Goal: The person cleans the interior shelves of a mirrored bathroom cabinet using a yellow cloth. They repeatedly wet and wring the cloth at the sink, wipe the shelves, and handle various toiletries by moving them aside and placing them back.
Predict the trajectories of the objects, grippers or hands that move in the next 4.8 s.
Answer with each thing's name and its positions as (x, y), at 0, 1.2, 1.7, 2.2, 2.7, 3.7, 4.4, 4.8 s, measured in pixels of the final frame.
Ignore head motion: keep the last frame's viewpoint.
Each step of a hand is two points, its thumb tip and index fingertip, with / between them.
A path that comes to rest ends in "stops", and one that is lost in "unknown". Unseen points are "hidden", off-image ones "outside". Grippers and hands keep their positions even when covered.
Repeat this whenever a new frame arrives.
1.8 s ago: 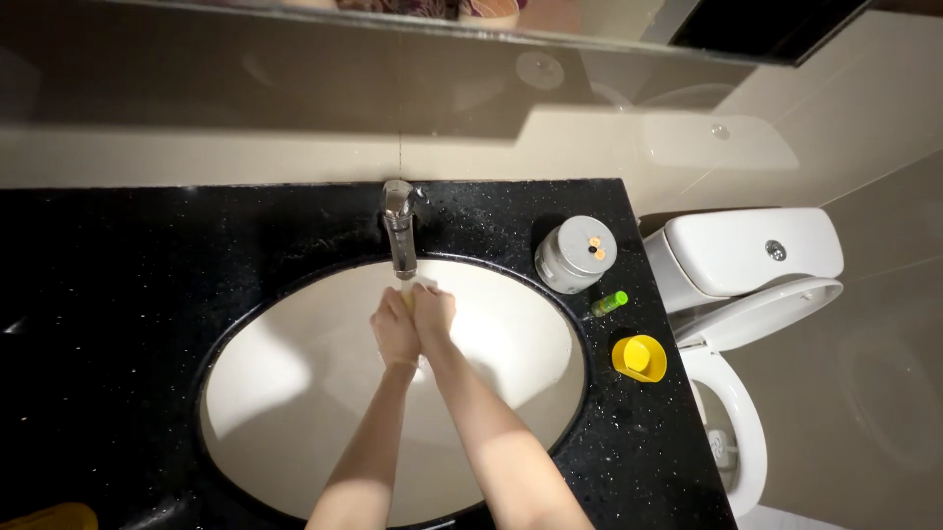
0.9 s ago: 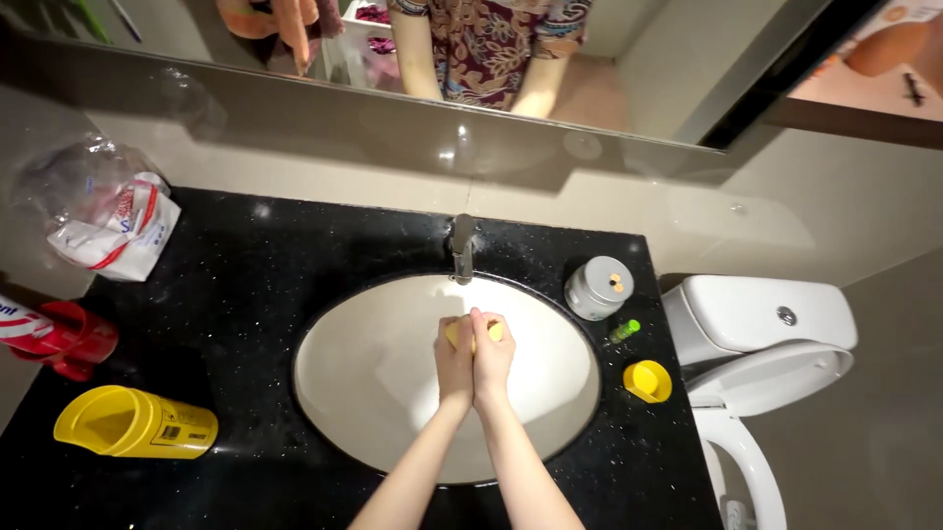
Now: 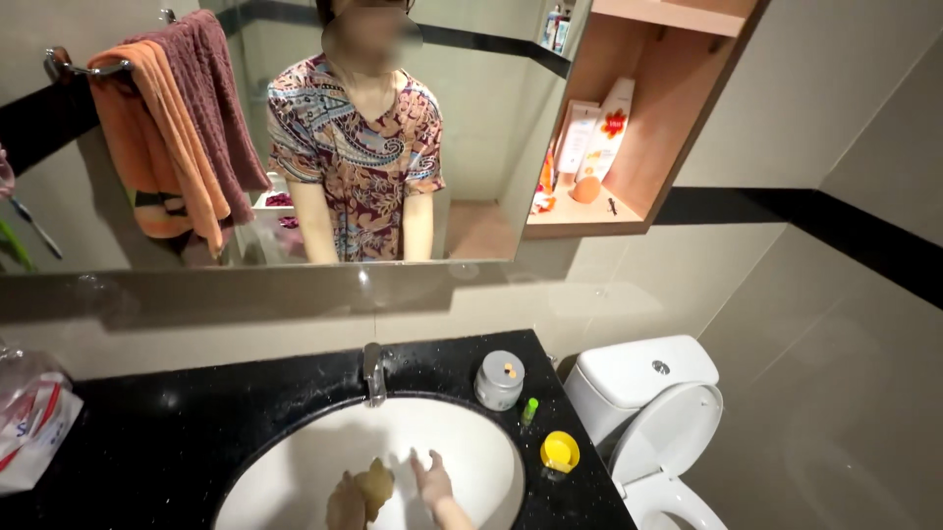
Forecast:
yellow cloth: (373, 487) (421, 264) (471, 69) outside outside outside outside outside
right hand: (406, 448)/(427, 445) (450, 274)/(435, 247) (499, 78)/outside outside outside outside outside outside

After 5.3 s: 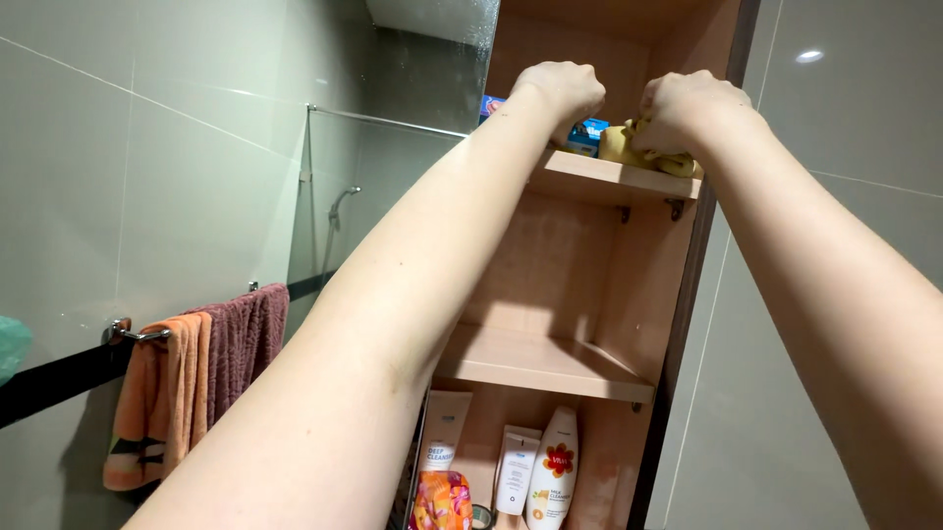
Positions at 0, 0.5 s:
flat blue box: (567, 130) (601, 99)
left hand: (551, 135)/(571, 124) (575, 93)/(600, 50)
right hand: (646, 150)/(648, 112) (646, 163)/(650, 142)

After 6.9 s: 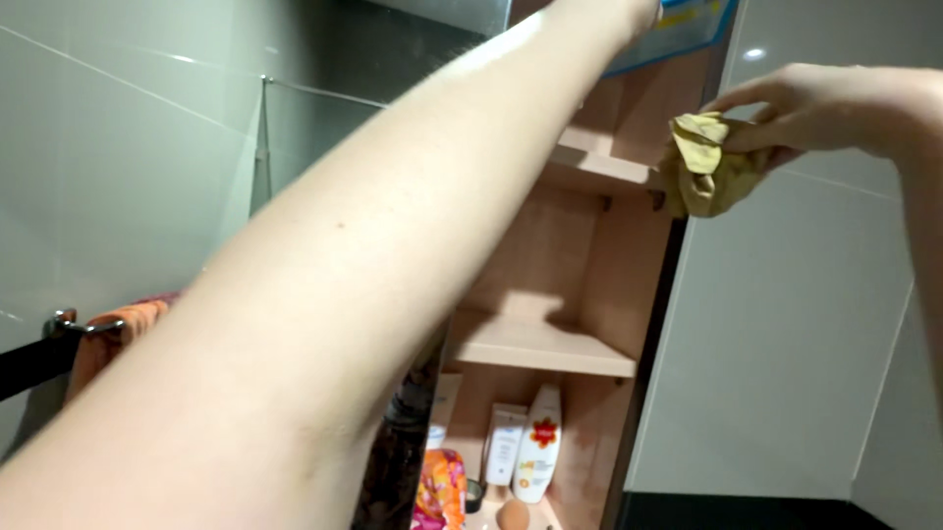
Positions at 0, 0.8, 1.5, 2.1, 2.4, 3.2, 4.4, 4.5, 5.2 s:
yellow cloth: (710, 165) (690, 119) (668, 140) (640, 173) (606, 208) (481, 190) outside outside outside
flat blue box: hidden (567, 147) (547, 134) (547, 134) (547, 134) (547, 134) hidden hidden hidden
right hand: (721, 138)/(706, 116) (701, 107)/(698, 72) (665, 130)/(669, 90) (651, 157)/(665, 117) (621, 182)/(642, 168) (478, 179)/(493, 177) outside outside outside

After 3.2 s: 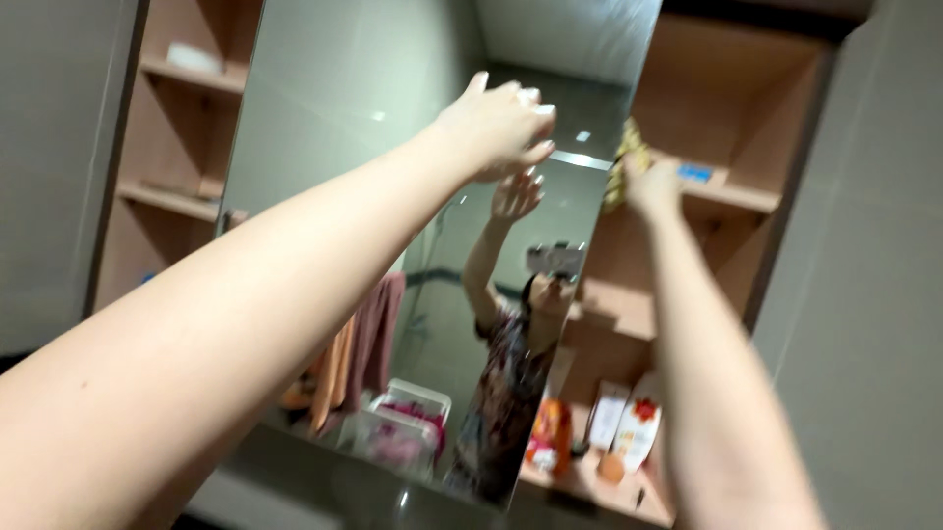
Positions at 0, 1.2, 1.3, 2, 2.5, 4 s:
yellow cloth: (628, 162) outside outside outside outside outside
left hand: (547, 154)/(534, 137) outside outside outside outside outside
right hand: (625, 155)/(640, 154) outside outside outside outside outside

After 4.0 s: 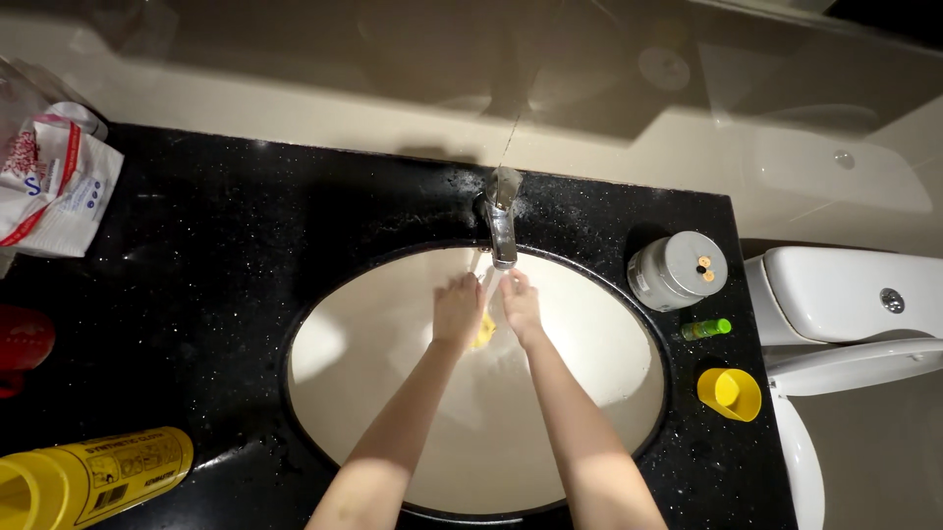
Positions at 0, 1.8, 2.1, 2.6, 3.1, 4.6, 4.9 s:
yellow cloth: (482, 330) (482, 330) (482, 330) (482, 330) (482, 330) (467, 325) (459, 303)
thin hairpin: (494, 280) hidden outside outside outside hidden hidden
left hand: (484, 282)/(476, 283) (476, 258)/(476, 272) (482, 246)/(484, 261) (481, 246)/(484, 259) (483, 246)/(483, 263) (455, 322)/(467, 306) (450, 303)/(441, 285)
right hand: (504, 281)/(506, 280) (872, 282)/(877, 282) outside outside outside (482, 289)/(475, 290) (490, 294)/(481, 294)

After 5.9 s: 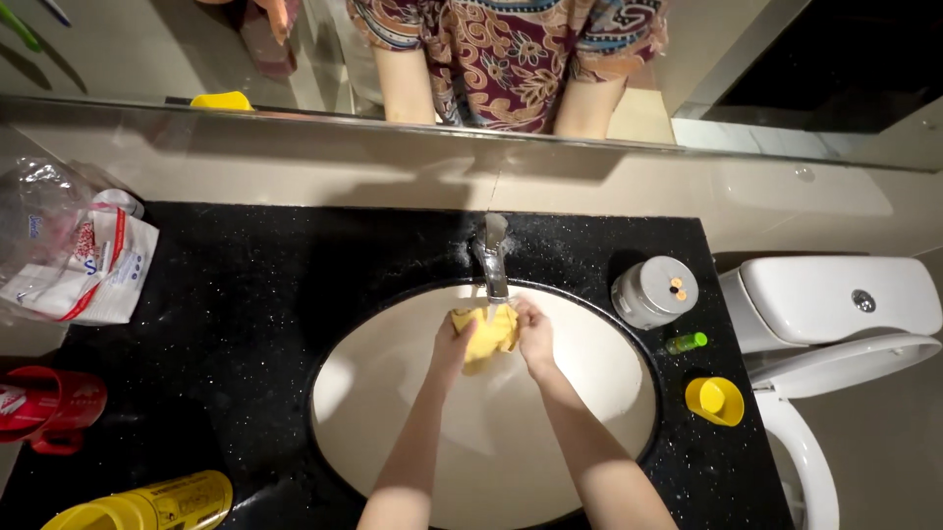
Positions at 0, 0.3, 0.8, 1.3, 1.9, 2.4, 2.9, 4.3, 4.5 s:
yellow cloth: (486, 333) (484, 340) (471, 380) (494, 347) (472, 327) (432, 332) (508, 322) (526, 406) (524, 403)
left hand: (476, 322)/(472, 315) (481, 334)/(479, 324) (473, 392)/(468, 358) (491, 359)/(482, 327) (485, 342)/(480, 341) (446, 351)/(422, 349) (501, 337)/(488, 311) (506, 390)/(507, 405) (503, 396)/(509, 406)
right hand: (524, 314)/(518, 298) (505, 360)/(515, 324) (497, 393)/(489, 362) (501, 365)/(492, 344) (482, 317)/(480, 311) (471, 307)/(465, 293) (614, 347)/(611, 344) (525, 375)/(536, 395) (523, 384)/(534, 406)

